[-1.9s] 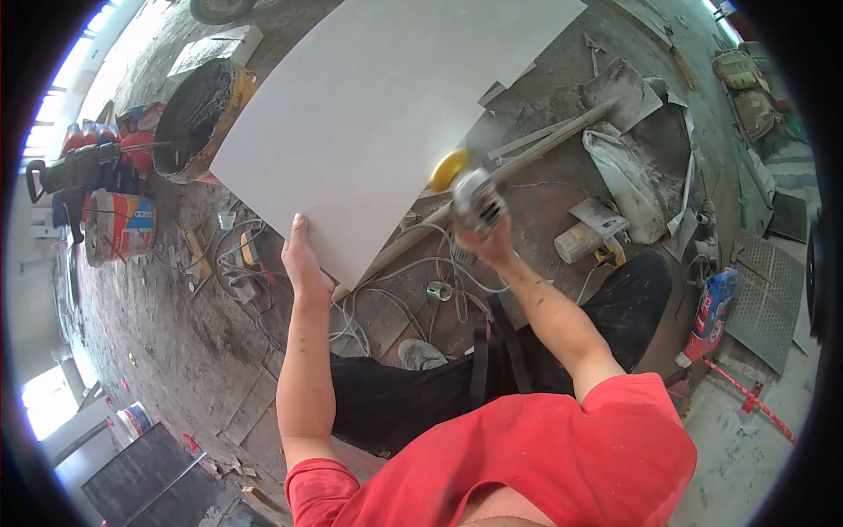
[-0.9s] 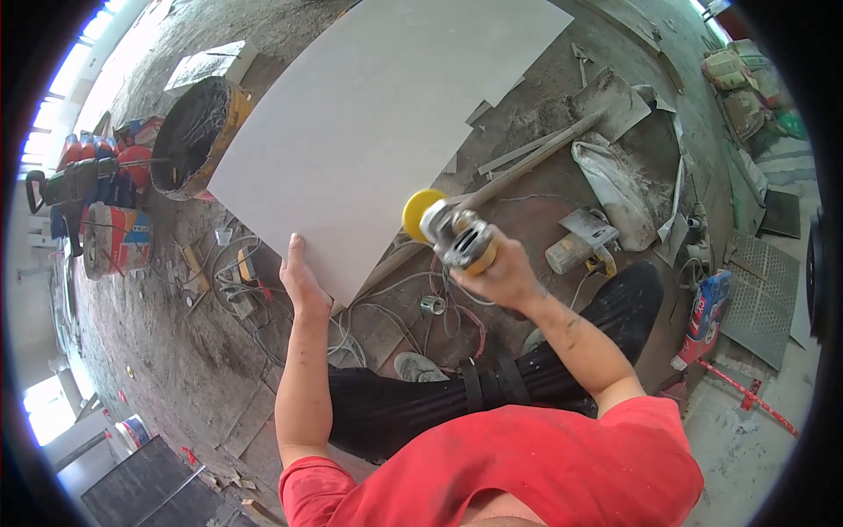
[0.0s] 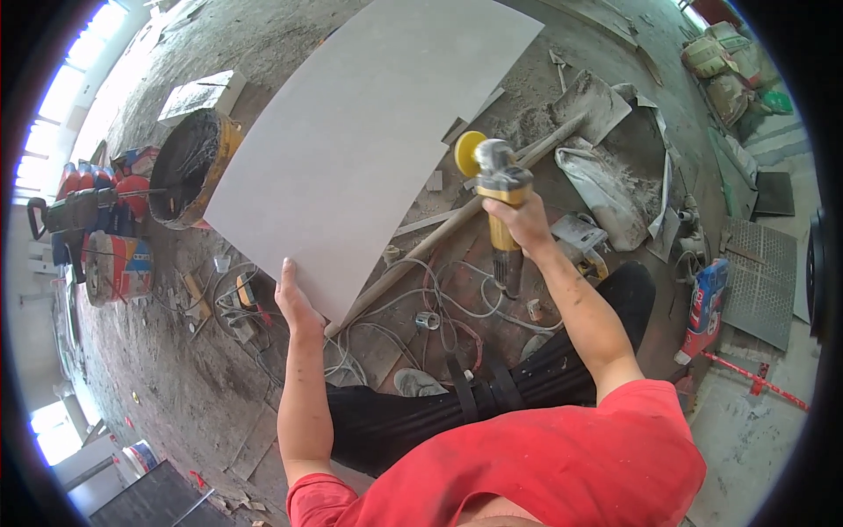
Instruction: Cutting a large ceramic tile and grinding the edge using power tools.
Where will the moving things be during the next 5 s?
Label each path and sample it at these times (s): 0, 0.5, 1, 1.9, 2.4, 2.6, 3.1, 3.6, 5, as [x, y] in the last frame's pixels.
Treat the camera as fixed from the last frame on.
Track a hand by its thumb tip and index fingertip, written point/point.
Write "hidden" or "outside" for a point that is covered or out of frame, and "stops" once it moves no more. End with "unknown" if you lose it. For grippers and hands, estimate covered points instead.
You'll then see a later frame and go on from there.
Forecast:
yellow angle grinder: [502, 191] [395, 322] [391, 334] [563, 179] [594, 163] [586, 159] [527, 124] [511, 141] [565, 78]
left hand: [289, 260]/[300, 253] [289, 261]/[301, 256] [289, 259]/[304, 251] [345, 277]/[319, 251] [427, 123]/[405, 96] [424, 86]/[397, 65] unknown
right hand: [485, 210]/[487, 192] [400, 337]/[396, 308] [402, 349]/[395, 321] [552, 206]/[559, 179] [585, 182]/[585, 161] [575, 176]/[575, 158] [515, 145]/[518, 128] [510, 152]/[514, 134] [555, 94]/[552, 83]

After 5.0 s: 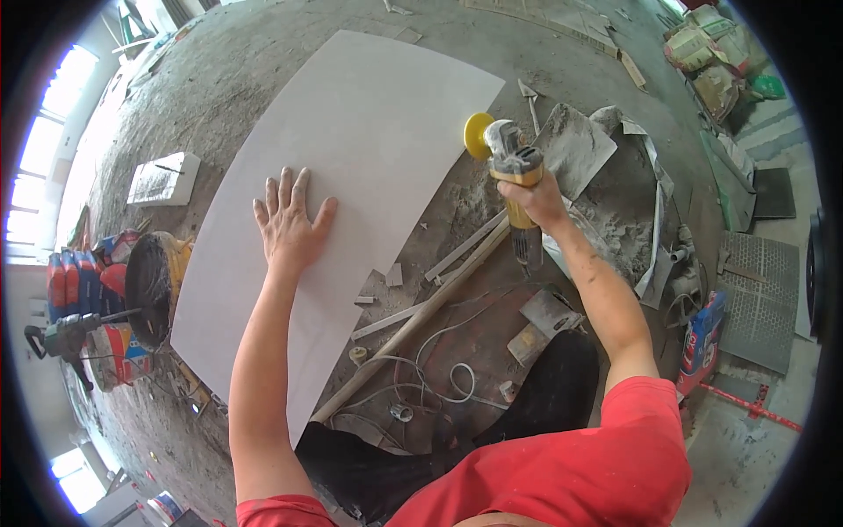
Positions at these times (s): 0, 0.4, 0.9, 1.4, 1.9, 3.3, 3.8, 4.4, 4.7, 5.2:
yellow angle grinder: [515, 169] [530, 153] [528, 139] [519, 144] [548, 122] [505, 180] [463, 239] [460, 262] [419, 290] [406, 307]
right hand: [501, 199]/[499, 177] [511, 177]/[509, 161] [512, 157]/[512, 146] [511, 149]/[511, 136] [532, 124]/[531, 120] [481, 214]/[483, 187] [452, 270]/[455, 236] [453, 264]/[450, 250] [412, 293]/[407, 283] [397, 313]/[393, 305]

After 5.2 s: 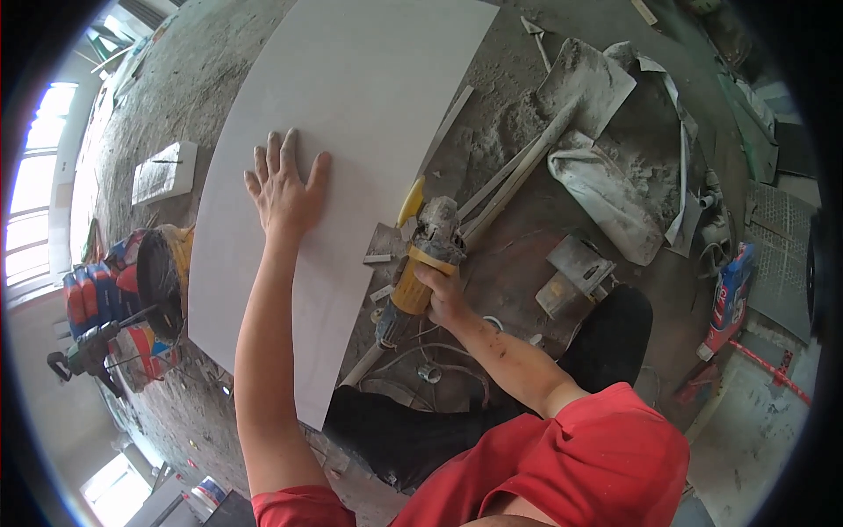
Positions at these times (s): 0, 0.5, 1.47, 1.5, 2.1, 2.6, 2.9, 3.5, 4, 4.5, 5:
yellow angle grinder: [425, 261] [486, 128] [593, 244] [594, 244] [614, 239] [601, 251] [551, 307] [481, 378] [478, 376] [479, 375] [483, 389]
right hand: [415, 269]/[411, 259] [481, 118]/[471, 110] [599, 234]/[575, 229] [598, 236]/[574, 231] [621, 227]/[602, 221] [613, 240]/[590, 233] [555, 325]/[521, 307] [513, 333]/[511, 325] [505, 319]/[499, 295] stops

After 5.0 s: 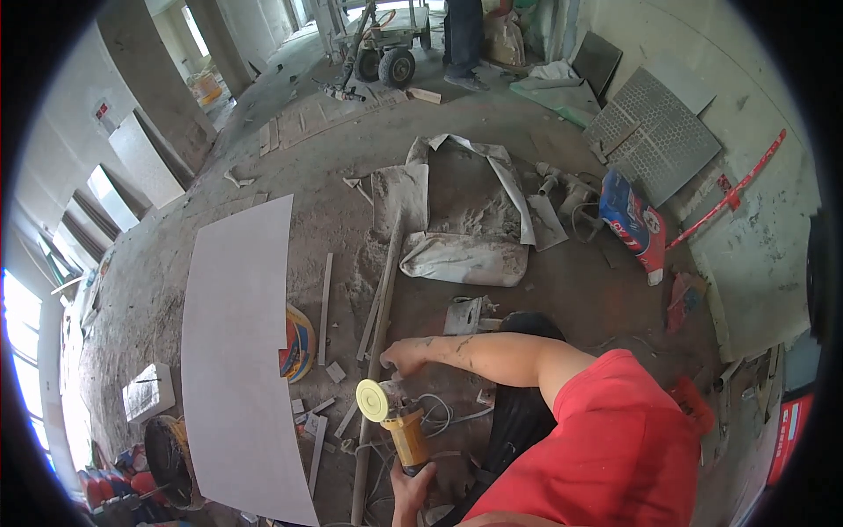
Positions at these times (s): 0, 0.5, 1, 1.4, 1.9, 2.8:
yellow angle grinder: [404, 432] [382, 443] [404, 432] [418, 410] [420, 411] [430, 414]
left hand: [432, 465]/[417, 454] [408, 470]/[391, 466] [420, 460]/[403, 456] [440, 430]/[422, 429] [442, 429]/[422, 430] [454, 435]/[433, 431]
right hand: [398, 382]/[389, 368] [374, 336]/[372, 323] [366, 339]/[365, 327] [376, 330]/[379, 320] [384, 331]/[382, 317] [373, 334]/[376, 322]

